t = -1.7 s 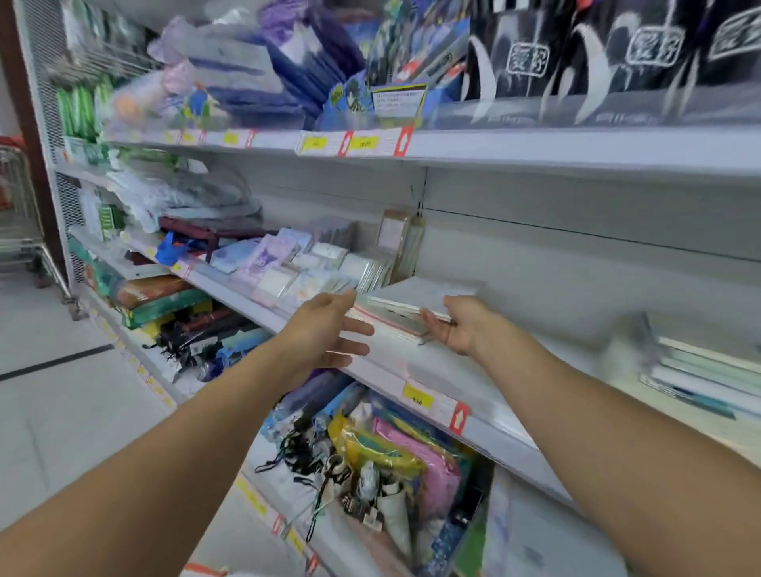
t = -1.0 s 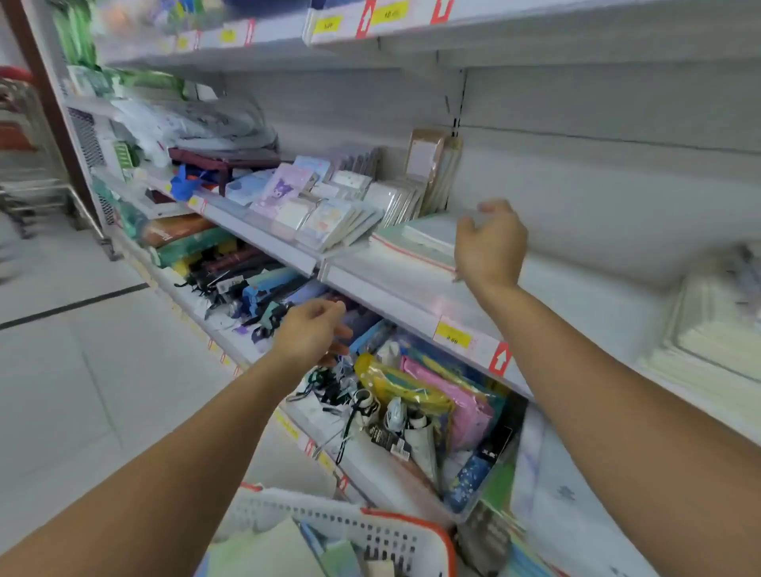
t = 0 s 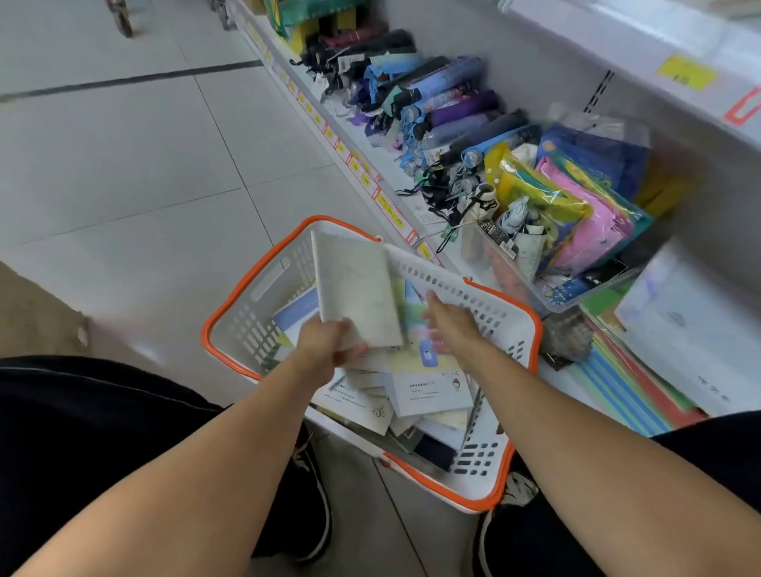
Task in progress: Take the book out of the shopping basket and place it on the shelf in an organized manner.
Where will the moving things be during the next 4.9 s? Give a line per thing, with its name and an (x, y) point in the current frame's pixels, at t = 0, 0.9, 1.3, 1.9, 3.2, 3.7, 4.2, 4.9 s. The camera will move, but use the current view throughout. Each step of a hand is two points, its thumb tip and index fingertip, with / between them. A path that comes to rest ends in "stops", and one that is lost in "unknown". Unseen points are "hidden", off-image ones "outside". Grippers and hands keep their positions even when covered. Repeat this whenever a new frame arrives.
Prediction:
plain cream notebook: (357, 289) (357, 259) (497, 126) outside hidden hidden hidden hidden
pastel notebook with blue and purple cartoon figures: (423, 357) (435, 244) outside outside hidden hidden hidden hidden
green notebook with two pink figures: hidden (372, 330) (372, 330) hidden (373, 313) (313, 301) (349, 246) hidden
light blue notebook with round picture: hidden (428, 360) (428, 360) (428, 360) (428, 360) (410, 358) (422, 226) outside
left hand: (347, 326)/(341, 317) (345, 276)/(348, 273) (510, 95)/(523, 48) outside (360, 330)/(346, 335) (308, 329)/(304, 318) (343, 278)/(338, 250) outside
right hand: (419, 298)/(419, 321) (460, 265)/(451, 256) (576, 69)/(555, 88) outside (388, 348)/(393, 344) (409, 381)/(456, 368) (458, 250)/(446, 255) outside

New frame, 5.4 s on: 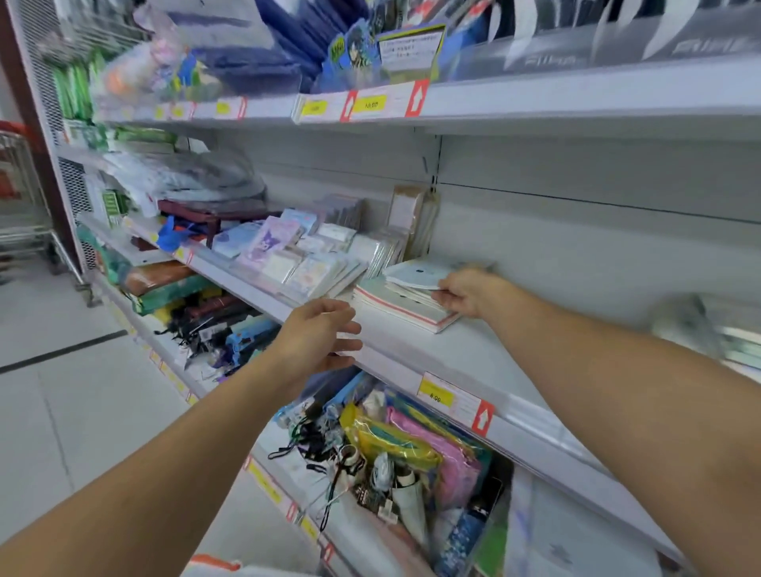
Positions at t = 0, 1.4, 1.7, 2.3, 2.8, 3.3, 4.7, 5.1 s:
light blue notebook with round picture: (430, 274) hidden hidden hidden (450, 280) (450, 280) hidden hidden
blue notebook with three cartoon animals: hidden outside outside outside (298, 513) (449, 282) hidden hidden
blue notebook with three cartoon animals: hidden outside outside outside outside (383, 311) hidden hidden
left hand: (351, 308)/(353, 310) outside outside outside outside (338, 306)/(331, 307) outside outside
right hand: (437, 286)/(436, 276) outside outside outside outside (409, 334)/(407, 315) outside outside

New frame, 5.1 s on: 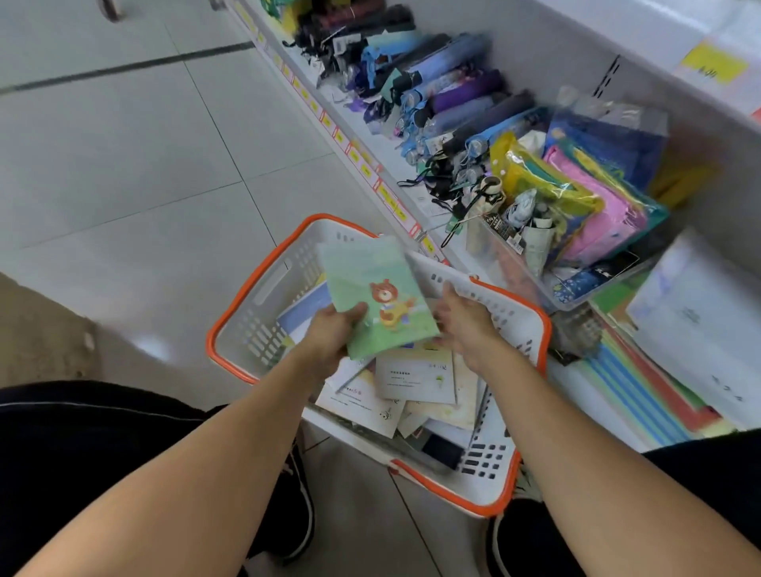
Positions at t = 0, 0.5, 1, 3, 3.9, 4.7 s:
green notebook with bear: (377, 297) (314, 290) (409, 64) hidden hidden hidden
yellow and white notebook with cartoon dogs: (416, 366) (415, 327) (468, 150) hidden hidden outside
white notebook with blue band: (312, 321) (312, 321) (312, 321) (329, 328) (318, 294) hidden
pink, yellow and white notebook: (363, 400) (363, 400) (363, 400) (363, 400) (407, 344) hidden
left hand: (364, 307)/(367, 304) (305, 300)/(294, 287) (458, 190)/(453, 161) (324, 347)/(330, 354) (307, 300)/(298, 284) outside
right hand: (435, 289)/(428, 308) (447, 333)/(440, 327) (507, 168)/(520, 180) (358, 341)/(387, 334) (430, 343)/(425, 338) outside

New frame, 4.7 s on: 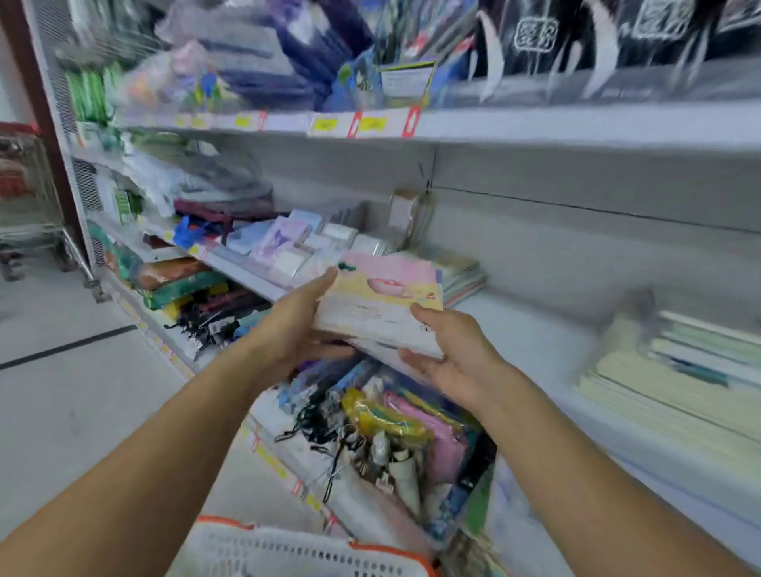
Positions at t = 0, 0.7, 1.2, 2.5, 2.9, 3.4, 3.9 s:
pink, yellow and white notebook: (380, 297) (416, 255) hidden hidden (413, 287) hidden hidden
purple notebook: hidden hidden outside outside (222, 524) (413, 275) (405, 264)
peach patterned notebook: outside outside outside outside (263, 541) (433, 247) (426, 248)
left hand: (339, 277)/(352, 294) (325, 327)/(329, 335) outside outside (265, 532)/(261, 497) (330, 271)/(346, 285) (326, 298)/(339, 309)
right hand: (409, 310)/(401, 305) (431, 264)/(442, 265) outside outside (316, 490)/(324, 482) (446, 267)/(437, 268) (420, 268)/(428, 277)

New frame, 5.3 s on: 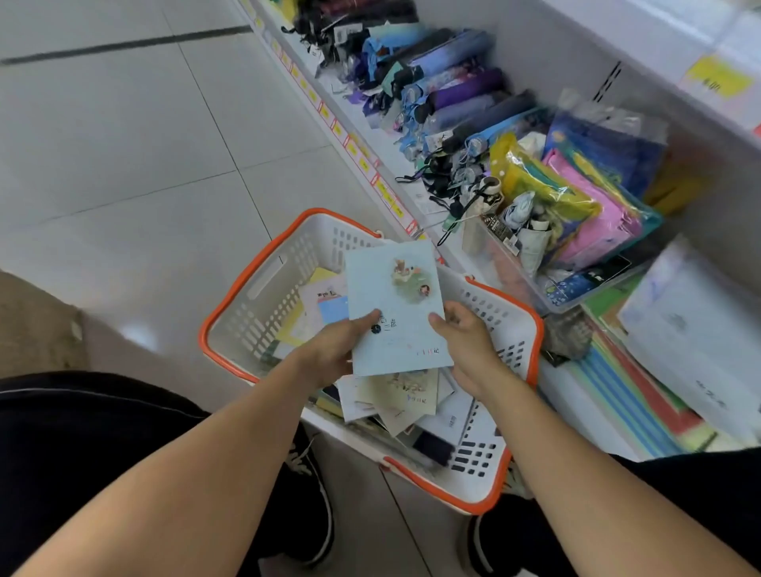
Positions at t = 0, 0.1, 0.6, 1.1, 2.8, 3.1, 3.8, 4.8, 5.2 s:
light blue notebook with round picture: (397, 307) (381, 300) (311, 308) (348, 271) hidden hidden hidden hidden hidden
pale yellow illustrated notebook: (400, 390) (400, 390) (412, 358) (484, 213) hidden hidden hidden hidden hidden
blue notebook with three cartoon animals: (341, 327) (341, 327) (341, 327) (341, 327) (341, 327) (367, 335) (314, 306) hidden hidden
blue notebook with three cartoon animals: (400, 421) (400, 421) (400, 421) (400, 421) (400, 421) (400, 421) (398, 366) hidden outside
left hand: (381, 314)/(385, 324) (362, 303)/(366, 307) (300, 309)/(297, 309) (364, 228)/(372, 227) (353, 325)/(347, 329) (342, 367)/(342, 364) (305, 334)/(306, 327) outside outside
right hand: (433, 312)/(425, 312) (436, 306)/(420, 320) (419, 382)/(423, 379) (454, 241)/(441, 240) (395, 336)/(424, 341) (395, 363)/(408, 363) (416, 389)/(434, 388) outside outside

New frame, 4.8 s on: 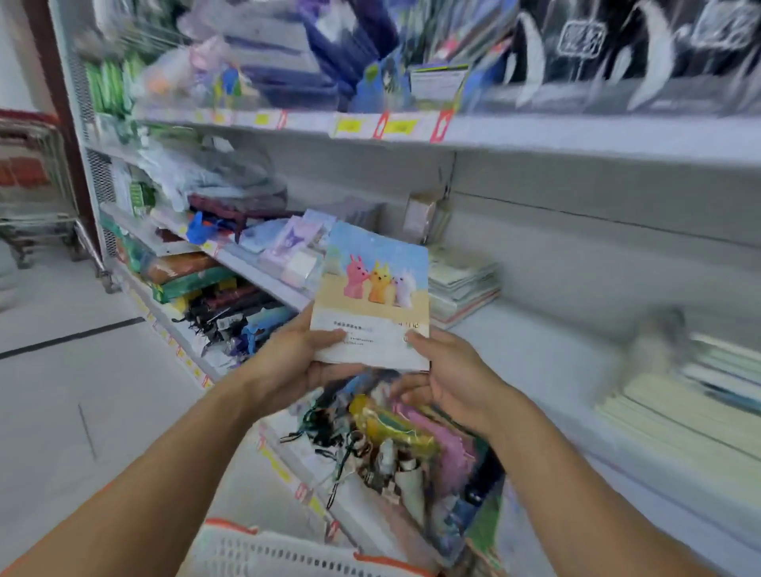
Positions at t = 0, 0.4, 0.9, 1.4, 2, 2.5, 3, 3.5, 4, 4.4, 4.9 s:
blue notebook with three cartoon animals: (373, 297) (449, 250) (440, 255) hidden hidden hidden hidden hidden hidden hidden hidden
pale pink notebook with small picture: outside outside outside outside outside outside outside outside outside outside (263, 441)
left hand: (346, 333)/(353, 303) (381, 273)/(373, 261) (360, 317)/(362, 308) outside outside outside outside outside outside outside (253, 508)/(249, 464)
right hand: (406, 334)/(389, 333) (453, 266)/(450, 251) (438, 267)/(449, 275) outside outside outside outside outside outside outside (315, 468)/(328, 445)

